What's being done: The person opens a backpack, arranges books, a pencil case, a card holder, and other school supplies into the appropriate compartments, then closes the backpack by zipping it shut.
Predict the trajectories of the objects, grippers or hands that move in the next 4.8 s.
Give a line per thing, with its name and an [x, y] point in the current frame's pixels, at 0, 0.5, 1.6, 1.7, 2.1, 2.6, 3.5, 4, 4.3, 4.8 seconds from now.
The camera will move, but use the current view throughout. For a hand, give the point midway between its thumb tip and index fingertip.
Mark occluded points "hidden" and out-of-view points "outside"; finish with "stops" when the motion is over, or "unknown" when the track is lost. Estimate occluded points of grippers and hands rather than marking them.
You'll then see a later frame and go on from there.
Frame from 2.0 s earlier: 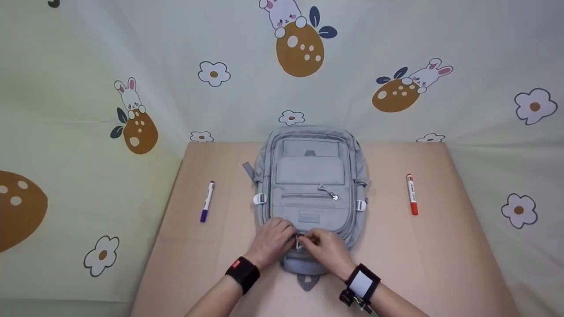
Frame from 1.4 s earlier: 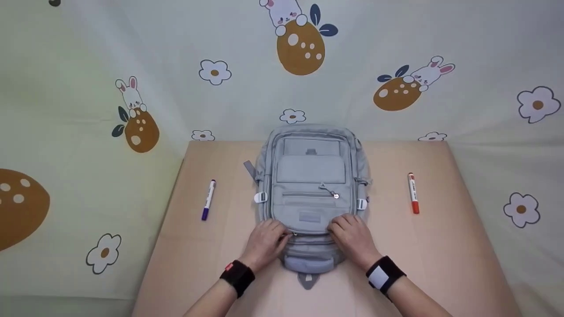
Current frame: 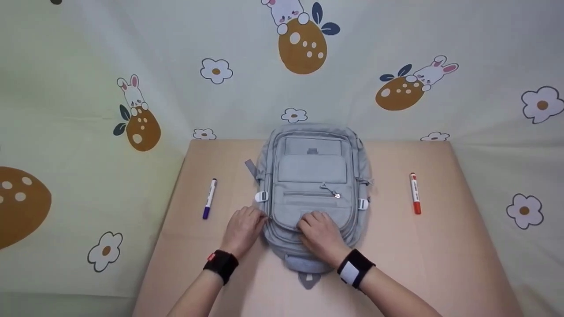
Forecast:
left hand: [261, 220] [261, 216] [263, 190] [262, 191] [267, 197] [291, 223] [287, 190] [288, 179] stops
right hand: [298, 232] [299, 228] [300, 229] [301, 230] [331, 230] [336, 220] [372, 194] [413, 200] stops

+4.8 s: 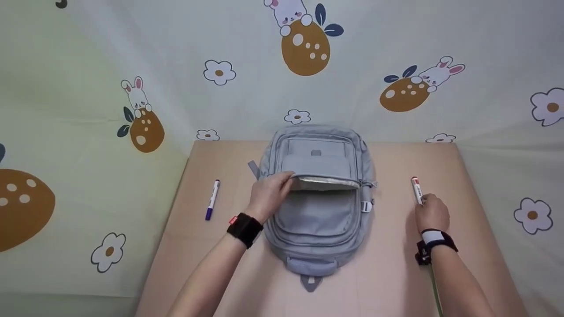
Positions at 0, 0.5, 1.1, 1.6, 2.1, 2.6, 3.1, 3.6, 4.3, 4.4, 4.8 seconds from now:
red-capped marker: [419, 195] [390, 201] [339, 202] [342, 201] stops
left hand: [291, 180] [291, 178] [292, 178] [292, 179] [291, 179] [291, 182] [291, 186] [256, 180] [207, 210] [206, 212] [214, 213]
right hand: [417, 204] [391, 217] [337, 216] [338, 200] [349, 203] [353, 186] [340, 186] stops

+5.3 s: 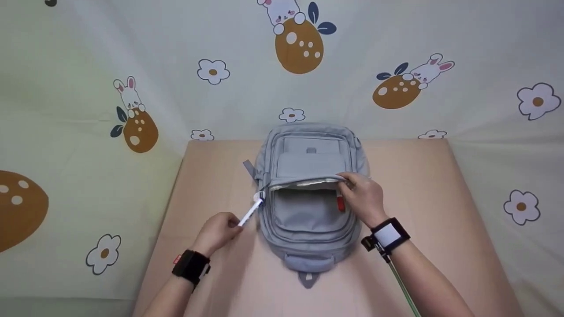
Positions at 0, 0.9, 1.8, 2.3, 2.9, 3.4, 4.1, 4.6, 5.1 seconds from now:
purple-capped marker: [248, 216] [316, 206] [317, 206] [317, 206] hidden hidden hidden hidden hidden
left hand: [238, 231] [313, 215] [304, 207] [293, 204] [290, 222] [292, 228] [280, 206] [264, 188] [263, 189]
right hand: [336, 181] [336, 183] [335, 188] [333, 203] [336, 224] [333, 230] [321, 224] [321, 224] [314, 223]

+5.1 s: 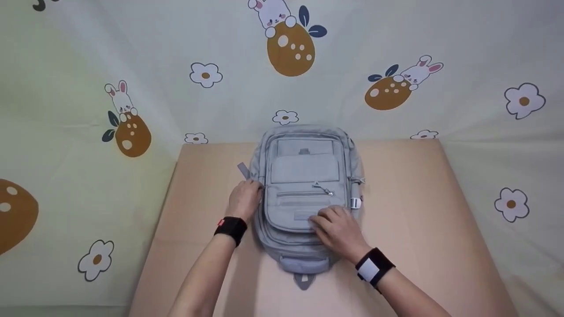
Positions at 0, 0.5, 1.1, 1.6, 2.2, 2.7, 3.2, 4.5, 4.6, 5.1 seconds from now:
left hand: [258, 191] [257, 193] [257, 196] [257, 208] [257, 208] [257, 210] [262, 230] [264, 235] [265, 236] [287, 241]
right hand: [308, 224] [293, 218] [294, 218] [294, 219] [293, 234] [298, 233] [298, 232] [327, 231] stops

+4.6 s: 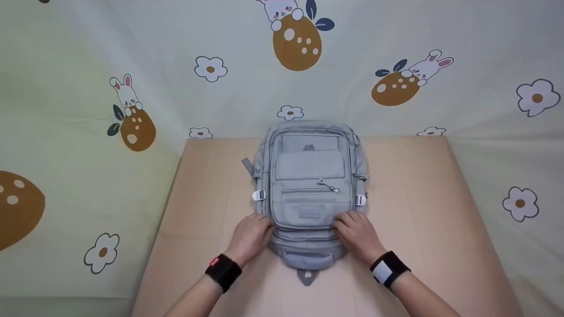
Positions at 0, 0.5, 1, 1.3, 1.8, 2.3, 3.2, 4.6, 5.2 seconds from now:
left hand: [269, 231] [291, 237] [301, 236] [300, 237] [299, 237] [318, 239] [317, 238] [287, 227] [288, 227]
right hand: [331, 227] [331, 228] [331, 228] [345, 221] [344, 215] [342, 216] [346, 221] [336, 235] [353, 216]

